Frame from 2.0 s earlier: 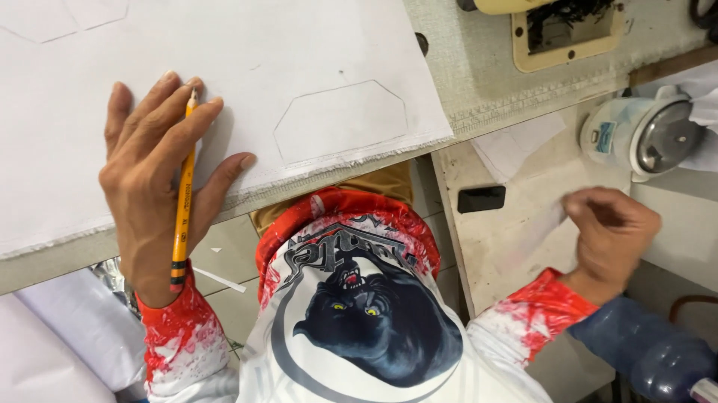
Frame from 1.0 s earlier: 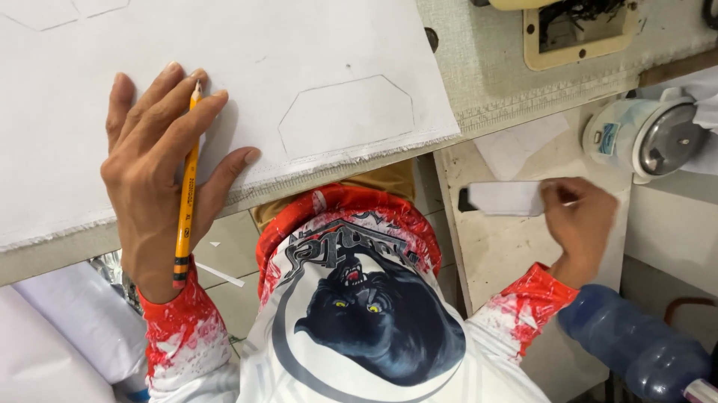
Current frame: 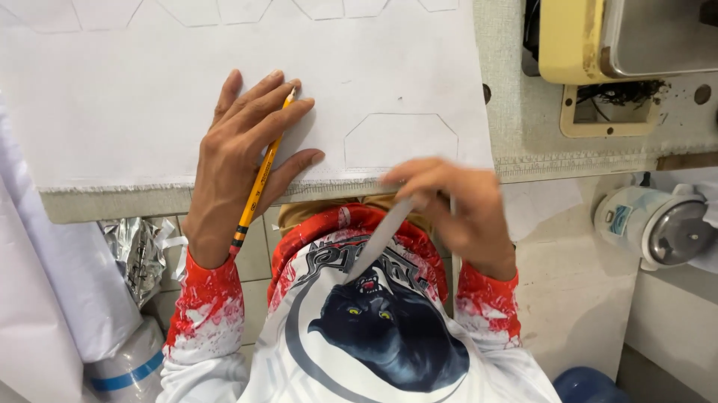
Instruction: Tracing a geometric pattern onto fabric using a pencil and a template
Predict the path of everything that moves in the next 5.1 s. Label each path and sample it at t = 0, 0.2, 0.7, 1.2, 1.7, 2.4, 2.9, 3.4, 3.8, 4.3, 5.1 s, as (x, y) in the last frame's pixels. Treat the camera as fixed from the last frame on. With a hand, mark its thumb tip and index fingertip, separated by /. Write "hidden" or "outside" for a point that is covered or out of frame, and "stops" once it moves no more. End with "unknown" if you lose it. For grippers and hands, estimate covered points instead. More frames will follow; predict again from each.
yellow pencil: (263, 175) (261, 182) (318, 156) (328, 142) (332, 135) stops
translucent geometric template: (379, 238) (430, 104) (400, 112) (407, 107) (408, 102) stops
left hand: (325, 150)/(311, 105) (321, 160)/(309, 113) (369, 130)/(363, 88) (372, 112)/(374, 74) (372, 104)/(375, 69) (373, 101)/(376, 69) (371, 101)/(374, 69) (368, 101)/(373, 69) (374, 105)/(376, 67) stops
right hand: (414, 189)/(402, 190) (480, 104)/(479, 101) (436, 86)/(447, 74) (440, 110)/(445, 90) (443, 106)/(447, 82) (444, 105)/(447, 86) (443, 104)/(446, 86) (439, 107)/(445, 87) stops

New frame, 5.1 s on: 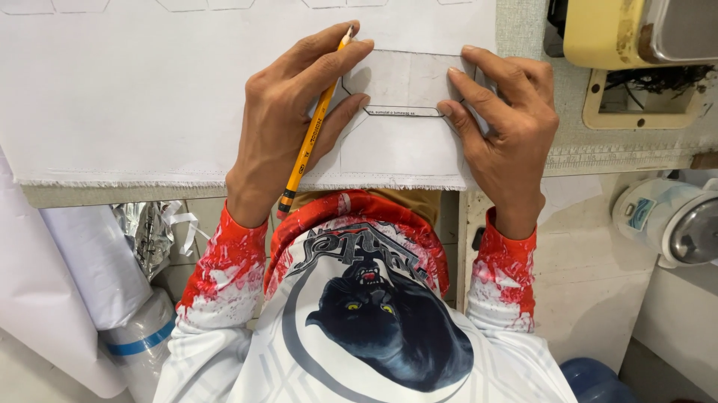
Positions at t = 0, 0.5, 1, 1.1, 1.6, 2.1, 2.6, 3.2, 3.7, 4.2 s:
yellow pencil: (315, 123) (315, 123) (314, 123) (315, 124) (314, 124) (316, 126) (342, 142) (354, 136) (372, 154) (373, 157)
left hand: (366, 88)/(366, 47) (367, 89)/(366, 47) (366, 90)/(364, 46) (367, 90)/(364, 46) (367, 91)/(363, 45) (366, 90)/(366, 49) (373, 99)/(388, 72) (402, 97)/(410, 72) (393, 109)/(409, 87) (394, 110)/(411, 86)
right hand: (439, 93)/(451, 72) (439, 95)/(451, 77) (439, 96)/(450, 79) (438, 96)/(449, 79) (439, 95)/(443, 82) (443, 99)/(414, 96) (428, 106)/(411, 96) (439, 102)/(412, 102) (436, 103)/(417, 101) (380, 184)/(388, 174)

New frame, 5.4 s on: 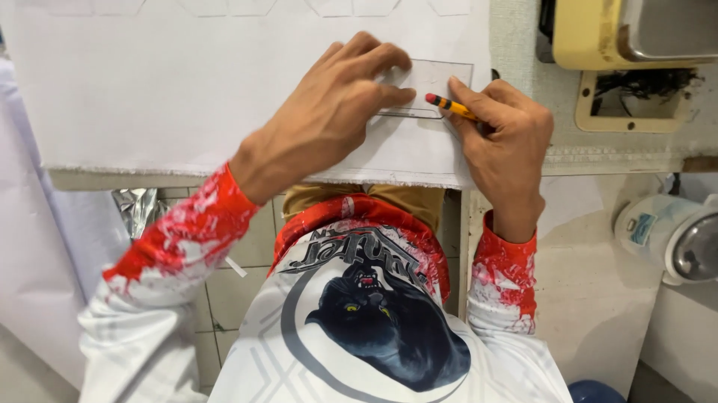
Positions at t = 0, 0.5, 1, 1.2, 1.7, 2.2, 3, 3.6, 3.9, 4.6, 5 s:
yellow pencil: (466, 112) (466, 113) (464, 113) (464, 113) (465, 114) (485, 113) (473, 128) (464, 133) (630, 210) (495, 146) (487, 145)
translucent geometric template: (417, 88) (416, 89) (410, 86) (410, 86) (410, 86) (408, 84) (408, 85) (397, 89) stops
left hand: (376, 94)/(412, 91) (369, 89)/(403, 91) (405, 131)/(424, 100) (445, 173)/(430, 102) (461, 171)/(435, 94) (463, 170)/(440, 88) (462, 170)/(453, 81) (450, 172)/(439, 87) (451, 175)/(439, 88) stops
right hand: (445, 101)/(450, 78) (444, 103)/(450, 78) (448, 103)/(450, 79) (450, 102)/(450, 79) (451, 100)/(446, 79) (463, 108)/(465, 84) (476, 119)/(457, 93) (464, 126)/(447, 97) (638, 179)/(586, 119) (480, 121)/(479, 108) (476, 121)/(476, 107)

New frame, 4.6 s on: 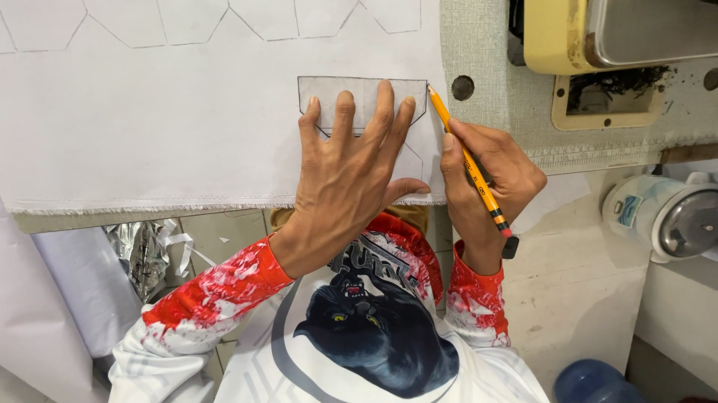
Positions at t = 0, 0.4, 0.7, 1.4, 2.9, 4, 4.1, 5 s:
yellow pencil: (469, 160) (461, 160) (461, 181) (460, 191) (510, 132) (428, 46) (455, 46) (514, 66)
right hand: (451, 134)/(450, 121) (448, 134)/(446, 120) (448, 153)/(445, 138) (447, 161)/(443, 150) (467, 102)/(476, 93) (360, 59)/(366, 48) (383, 59)/(391, 51) (454, 66)/(454, 74)

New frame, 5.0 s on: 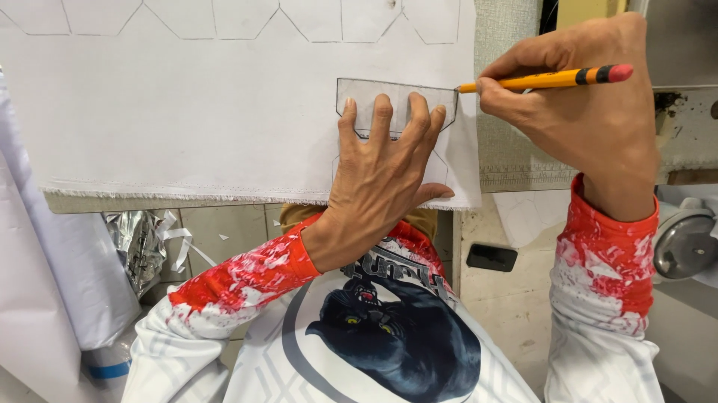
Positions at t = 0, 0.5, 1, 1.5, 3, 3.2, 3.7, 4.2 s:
yellow pencil: (544, 81) (538, 74) (486, 65) (435, 50) (420, 123) (413, 128) (353, 139) (260, 105)
translucent geometric template: (397, 109) (397, 109) (396, 108) (389, 106) (390, 123) (387, 126) (389, 121) (388, 108)
left hand: (449, 194)/(436, 104) (450, 194)/(437, 104) (450, 194)/(432, 104) (446, 192)/(430, 105) (351, 107)/(418, 63) (349, 107)/(388, 98) (359, 104)/(363, 101) (329, 87)/(320, 76)
right hand: (486, 77)/(485, 84) (481, 69)/(480, 75) (428, 62)/(427, 68) (378, 54)/(376, 63) (405, 123)/(385, 103) (405, 129)/(376, 110) (420, 121)/(376, 112) (428, 126)/(360, 117)

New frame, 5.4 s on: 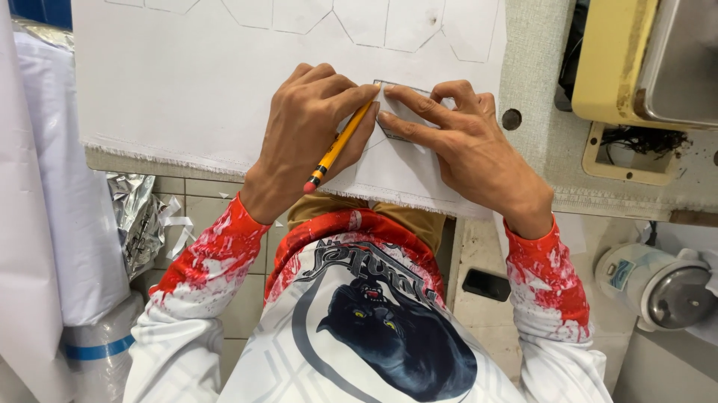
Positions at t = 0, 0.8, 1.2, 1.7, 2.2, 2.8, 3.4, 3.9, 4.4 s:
yellow pencil: (342, 140) (338, 139) (334, 161) (338, 144) (329, 163) (331, 140) (347, 178) (344, 180) (333, 182)
left hand: (376, 99)/(376, 95) (371, 94)/(371, 93) (367, 119)/(368, 116) (375, 104)/(373, 102) (367, 126)/(365, 120) (372, 104)/(369, 104) (377, 132)/(373, 135) (380, 137)/(376, 145) (382, 141)/(388, 135)

